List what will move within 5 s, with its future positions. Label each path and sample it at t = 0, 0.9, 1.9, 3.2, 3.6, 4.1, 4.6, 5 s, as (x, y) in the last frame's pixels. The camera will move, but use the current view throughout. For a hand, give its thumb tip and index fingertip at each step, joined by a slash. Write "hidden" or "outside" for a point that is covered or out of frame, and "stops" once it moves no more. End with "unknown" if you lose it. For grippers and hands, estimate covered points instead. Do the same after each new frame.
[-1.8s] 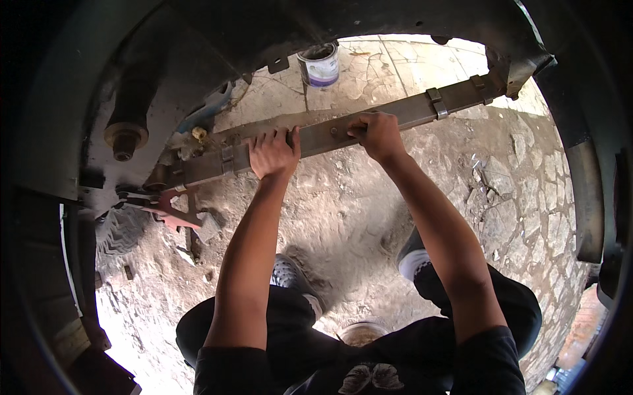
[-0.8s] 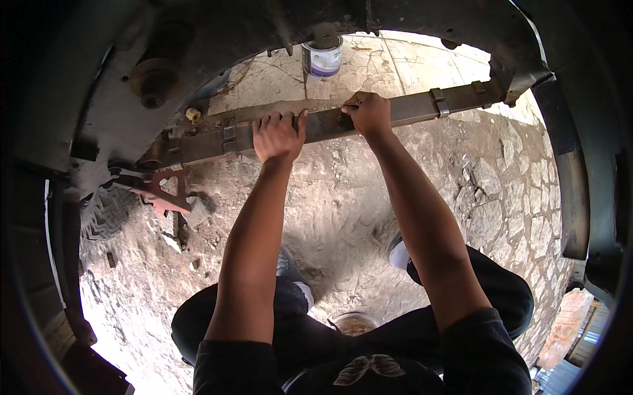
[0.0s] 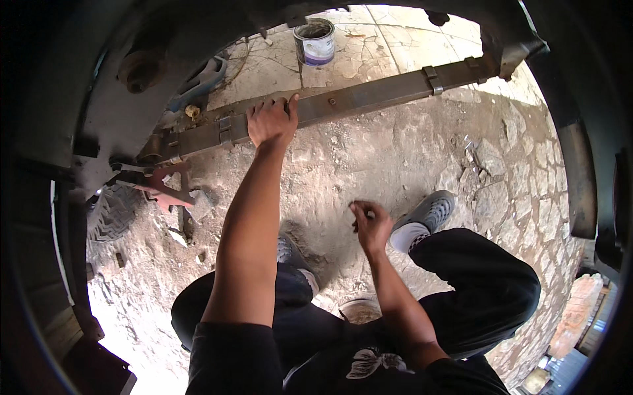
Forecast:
folded piece of brown sandpaper: (360, 212) (341, 233) (371, 250) (380, 237) (375, 229) (373, 234) (364, 237) (364, 242)
left hand: (295, 96)/(283, 104) (333, 242)/(328, 224) (372, 253)/(370, 247) (377, 241)/(376, 229) (374, 235)/(376, 230) (375, 232)/(367, 232) (373, 229)/(368, 224) (373, 230)/(367, 224)
right hand: (352, 206)/(356, 205) (353, 236)/(353, 225) (382, 254)/(384, 248) (387, 240)/(386, 237) (379, 241)/(380, 232) (378, 239)/(379, 231) stops

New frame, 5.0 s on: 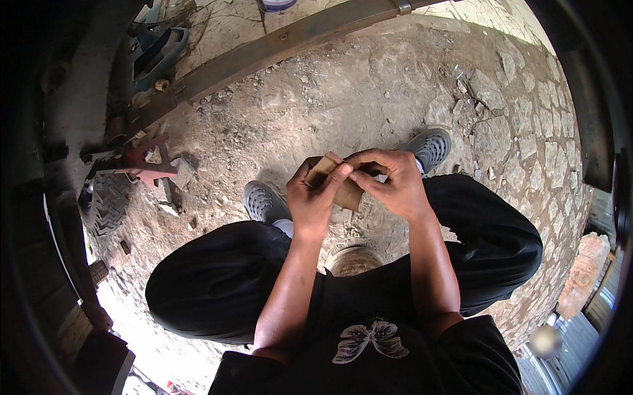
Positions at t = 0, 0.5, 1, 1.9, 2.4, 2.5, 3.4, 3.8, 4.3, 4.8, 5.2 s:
folded piece of brown sandpaper: (335, 182) (340, 183) (347, 190) (335, 187) (315, 181) (307, 176) (308, 171) (316, 174) (316, 175) (329, 177) (329, 177)
left hand: (344, 166)/(338, 160) (341, 164)/(337, 157) (348, 171)/(340, 158) (331, 173)/(311, 147) (311, 171)/(303, 168) (307, 172)/(298, 165) (305, 174)/(294, 153) (300, 167)/(301, 159) (301, 160)/(312, 154) (319, 166)/(322, 163) (326, 168)/(328, 168)
right hand: (352, 174)/(352, 162) (353, 173)/(352, 164) (353, 177)/(356, 167) (340, 182)/(342, 172) (326, 181)/(326, 174) (323, 182)/(324, 175) (314, 178)/(318, 173) (312, 180)/(318, 170) (324, 187)/(319, 176) (331, 184)/(328, 163) (334, 184)/(328, 165)

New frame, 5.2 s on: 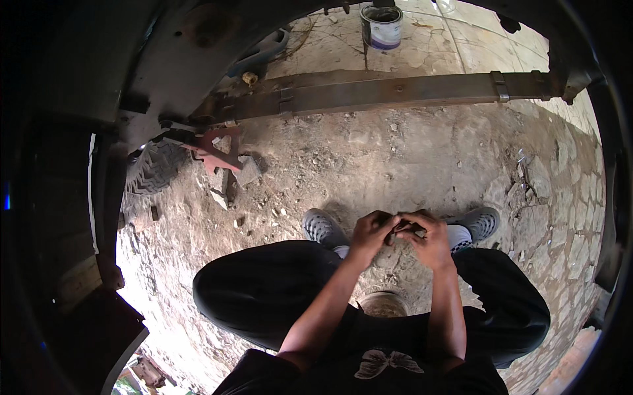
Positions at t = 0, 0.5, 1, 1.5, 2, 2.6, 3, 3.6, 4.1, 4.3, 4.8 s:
folded piece of brown sandpaper: (398, 227) (410, 219) (427, 226) (457, 197) (422, 94) (422, 97) (421, 93) (416, 94) (412, 82) (416, 87) (410, 82)
left hand: (398, 219)/(397, 218) (409, 212)/(406, 216) (426, 217)/(420, 228) (421, 172)/(416, 185) (369, 72)/(361, 80) stops
right hand: (401, 236)/(401, 217) (415, 225)/(417, 211) (428, 234)/(432, 224) (449, 189)/(451, 181) (418, 88)/(417, 87) (418, 91)/(418, 94) (418, 87)/(417, 88) (412, 93)/(411, 90) (406, 85)/(405, 81) (408, 88)/(407, 83) (402, 88)/(401, 79)

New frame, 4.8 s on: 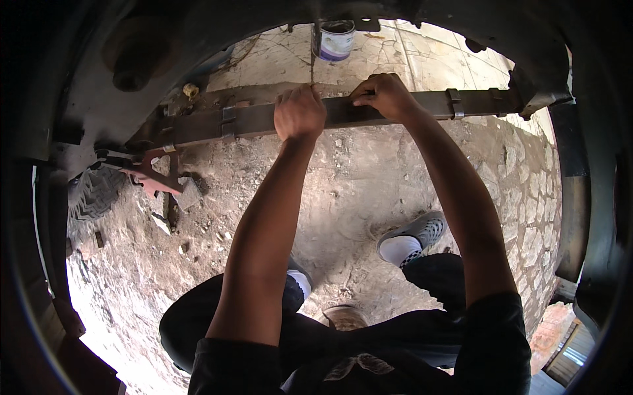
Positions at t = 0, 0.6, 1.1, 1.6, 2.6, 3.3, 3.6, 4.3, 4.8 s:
folded piece of brown sandpaper: (360, 98) (345, 96) (336, 96) (332, 96) (341, 94) (352, 180) (391, 223) (422, 172) (424, 87)
left hand: (313, 87)/(307, 94) (314, 82)/(308, 88) (311, 82)/(305, 86) (315, 79)/(307, 87) (314, 82)/(313, 95) (298, 82)/(301, 95) (402, 188)/(395, 179) (439, 183)/(434, 167) (431, 90)/(423, 87)
right hand: (352, 104)/(351, 95) (345, 101)/(343, 94) (338, 104)/(335, 95) (343, 99)/(336, 95) (345, 99)/(342, 99) (349, 179)/(350, 179) (395, 218)/(392, 217) (487, 176)/(484, 167) (472, 132)/(471, 125)

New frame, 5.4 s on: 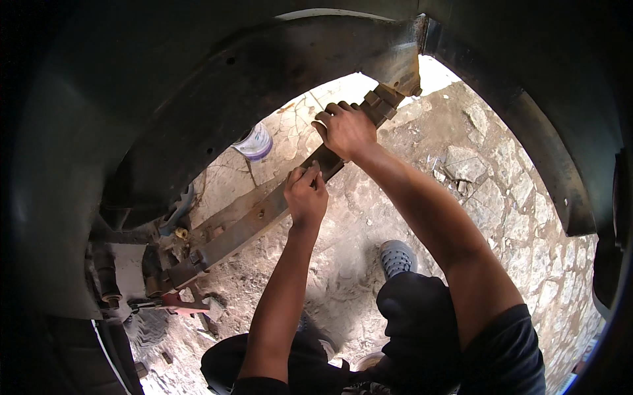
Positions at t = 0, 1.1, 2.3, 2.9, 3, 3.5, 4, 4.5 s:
folded piece of brown sandpaper: (311, 174) (302, 178) (279, 201) (289, 188) (285, 201) (282, 194) (277, 199) (274, 203)
left hand: (318, 173)/(317, 161) (306, 176)/(310, 171) (288, 202)/(285, 191) (299, 187)/(296, 183) (293, 200)/(290, 194) (289, 195)/(284, 191) (283, 200)/(280, 197) (280, 203)/(277, 201)
right hand: (317, 124)/(326, 121) (311, 128)/(320, 121) (318, 128)/(326, 130) stops

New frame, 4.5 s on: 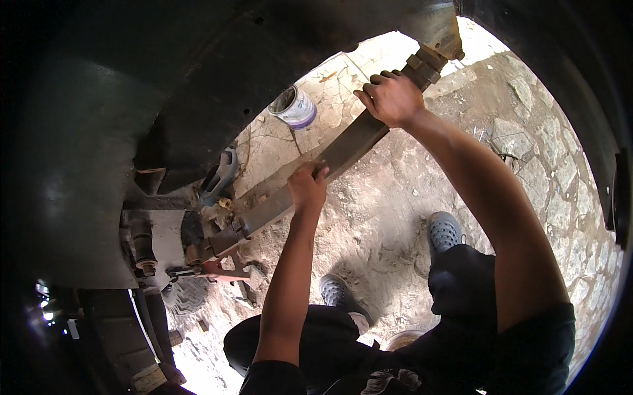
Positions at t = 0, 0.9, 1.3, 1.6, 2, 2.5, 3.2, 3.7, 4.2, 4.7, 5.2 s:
folded piece of brown sandpaper: (318, 169) (310, 172) (308, 172) (307, 161) (311, 161) (314, 158) (312, 169) (312, 166) (317, 176) (316, 164) (315, 152)
left hand: (324, 169)/(321, 168) (316, 172)/(310, 170) (315, 171)/(311, 171) (315, 159)/(308, 160) (323, 158)/(316, 157) (323, 157)/(317, 158) (320, 166)/(315, 167) (322, 163)/(316, 166) (321, 171)/(318, 172) (323, 162)/(319, 164) (325, 154)/(319, 155)

